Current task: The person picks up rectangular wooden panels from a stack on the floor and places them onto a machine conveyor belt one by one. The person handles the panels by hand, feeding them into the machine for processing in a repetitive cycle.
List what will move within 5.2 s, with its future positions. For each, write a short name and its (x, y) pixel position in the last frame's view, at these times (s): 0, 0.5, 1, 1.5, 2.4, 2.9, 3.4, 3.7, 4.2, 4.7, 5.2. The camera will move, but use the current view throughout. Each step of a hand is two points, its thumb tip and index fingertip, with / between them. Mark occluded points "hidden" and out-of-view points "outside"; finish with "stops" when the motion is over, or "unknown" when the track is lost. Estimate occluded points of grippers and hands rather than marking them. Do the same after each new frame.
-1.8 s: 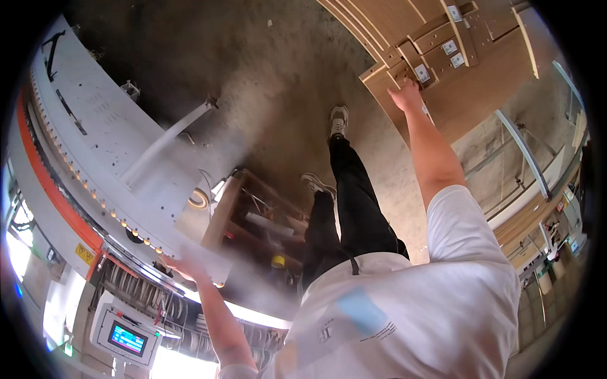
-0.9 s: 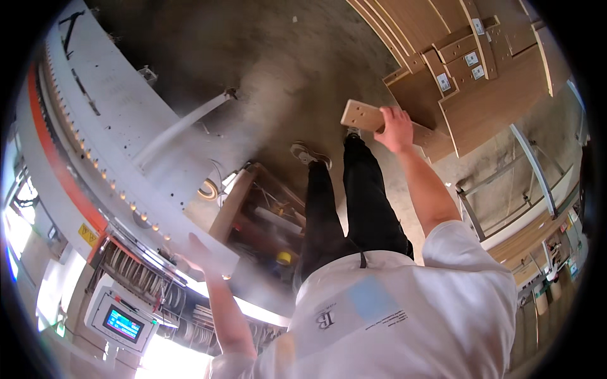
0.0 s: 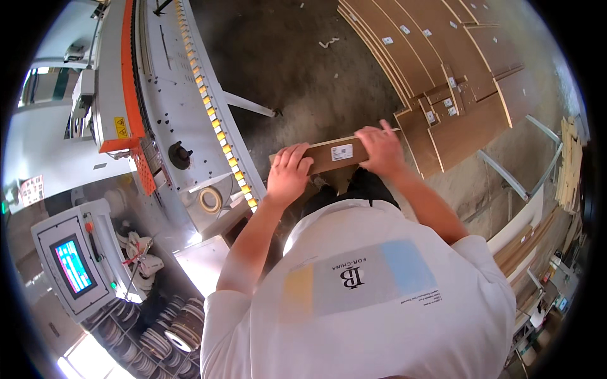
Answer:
narrow drilled wooden strip: (337, 153) (333, 138) (361, 150) (386, 121) (164, 195) (155, 166) hidden hidden hidden hidden hidden
bunch of short wooden strips: (453, 88) (453, 88) (453, 88) (453, 88) (453, 88) (453, 88) (453, 88) (453, 88) (453, 88) (453, 88) (457, 105)
left hand: (307, 175)/(311, 162) (301, 178)/(292, 164) (377, 166)/(369, 126) (298, 174)/(286, 155) (184, 212)/(176, 211) (168, 184)/(164, 185) (268, 159)/(262, 148) (352, 161)/(352, 151) (387, 149)/(385, 146) (425, 110)/(425, 105) (429, 107)/(428, 98)
right hand: (365, 159)/(360, 134) (391, 132)/(381, 121) (356, 148)/(358, 127) (402, 116)/(403, 100) (365, 157)/(367, 149) (394, 187)/(398, 181) (391, 193)/(383, 200) (404, 175)/(404, 179) (435, 151)/(435, 153) (450, 111)/(461, 111) (444, 115)/(441, 123)

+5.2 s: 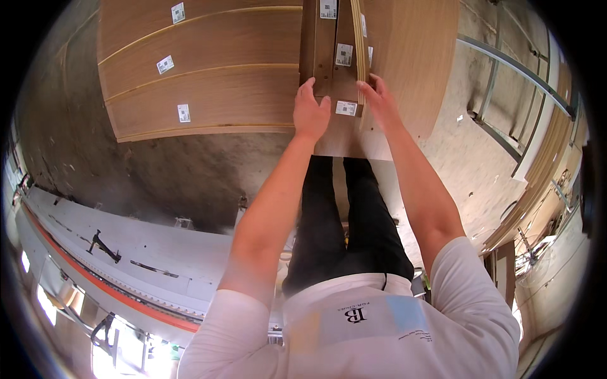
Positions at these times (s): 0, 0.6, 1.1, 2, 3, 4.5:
bunch of short wooden strips: (359, 45) (346, 52) (357, 77) (352, 82) (391, 134) (457, 264)
bunch of narrow wooden strips: (324, 38) (324, 44) (325, 60) (321, 62) (337, 101) (435, 211)
left hand: (327, 98)/(311, 80) (325, 115)/(311, 98) (327, 124)/(302, 108) (341, 118)/(320, 105) (312, 153)/(303, 133) (387, 227)/(388, 212)
right hand: (359, 83)/(367, 76) (346, 98)/(358, 90) (357, 129)/(369, 119) (353, 127)/(353, 130) (381, 181)/(382, 169) (433, 270)/(430, 264)

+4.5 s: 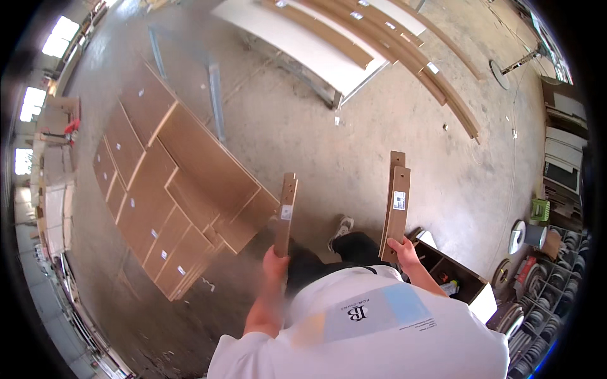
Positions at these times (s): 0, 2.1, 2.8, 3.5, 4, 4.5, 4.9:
bunch of short wooden strips: (397, 207) (378, 16) (373, 16) (371, 8) (371, 8) hidden hidden
bunch of narrow wooden strips: (285, 214) (319, 38) stops
left hand: (288, 254)/(279, 246) (368, 116)/(364, 121) (379, 117)/(374, 121) (376, 119)/(371, 122) (343, 223)/(341, 221) (320, 223)/(318, 220) (262, 252)/(265, 251)
right hand: (389, 240)/(387, 238) (393, 36)/(397, 40) (387, 37)/(387, 30) (379, 31)/(377, 26) (351, 109)/(349, 110) (284, 147)/(300, 150) (260, 162)/(267, 161)

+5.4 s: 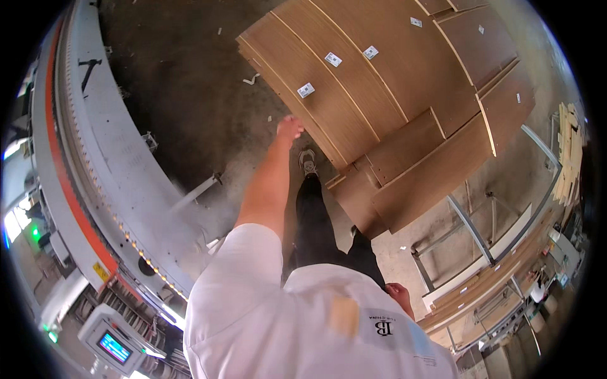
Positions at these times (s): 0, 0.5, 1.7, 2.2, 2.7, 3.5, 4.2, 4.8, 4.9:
long brown wooden panel: (305, 92) (300, 86) (190, 359) (204, 340) (163, 311) (122, 312) (48, 269) stops
left hand: (299, 120)/(301, 120) (287, 85)/(286, 91) (180, 310)/(180, 309) (211, 299)/(207, 285) (184, 273)/(193, 260) (154, 267)/(155, 270) (142, 243)/(138, 238) (252, 249)/(252, 243) (251, 249)/(253, 244)
right hand: (388, 286)/(386, 287) (377, 274)/(374, 274) (325, 206)/(329, 213) (287, 202)/(300, 189) (223, 207)/(237, 197) (179, 224)/(184, 207) (227, 176)/(233, 170) (332, 81)/(345, 66) (333, 80)/(344, 62)

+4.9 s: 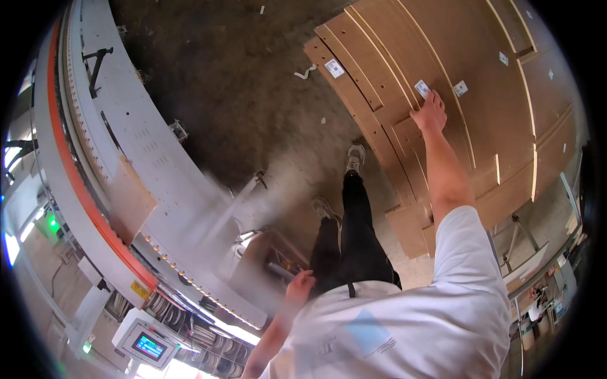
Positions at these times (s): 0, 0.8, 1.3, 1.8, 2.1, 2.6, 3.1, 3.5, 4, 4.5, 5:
long brown wooden panel: (418, 89) (415, 125) (235, 261) (233, 268) (222, 280) (219, 275) (204, 239) (85, 155) stops
long brown wooden panel: (458, 87) (458, 87) (458, 87) (458, 87) (458, 87) (458, 87) (458, 87) (458, 87) (458, 87) (459, 86) (459, 65)
left hand: (311, 280)/(311, 273) (314, 250)/(316, 242) (273, 290)/(276, 278) (239, 288)/(241, 278) (233, 294)/(234, 288) (214, 294)/(211, 293) (190, 280)/(188, 279) (180, 265)/(178, 260) (266, 242)/(267, 245) (304, 256)/(302, 248) (317, 245)/(316, 238)
right hand: (415, 111)/(430, 93) (450, 138)/(455, 133) (298, 277)/(293, 252) (314, 265)/(329, 250) (290, 281)/(302, 277) (283, 277)/(287, 271) (246, 254)/(252, 247) (254, 248)/(258, 237) (387, 199)/(391, 200) (443, 101)/(457, 89) (458, 101)/(464, 89)

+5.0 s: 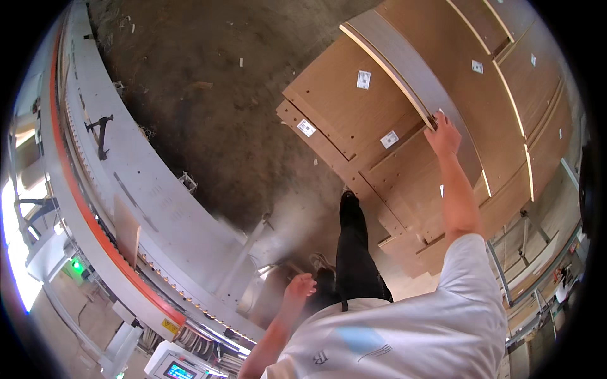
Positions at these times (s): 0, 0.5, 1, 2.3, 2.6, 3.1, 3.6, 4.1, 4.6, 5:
long brown wooden panel: (427, 95) (371, 183) (250, 284) (231, 295) (221, 287) (135, 238) stops
left hand: (311, 284)/(311, 277) (325, 253)/(321, 240) (266, 314)/(266, 299) (227, 320)/(225, 318) (217, 311)/(214, 310) (203, 312)/(205, 308) (274, 286)/(277, 285) (285, 254)/(287, 254) (328, 144)/(330, 144) (349, 119)/(337, 122)
right hand: (432, 130)/(437, 116) (422, 188)/(423, 182) (306, 288)/(299, 264) (273, 306)/(280, 297) (256, 304)/(261, 290) (299, 279)/(304, 275) (363, 253)/(366, 254) (377, 246)/(377, 245) (377, 295)/(375, 294) (351, 315)/(350, 313)

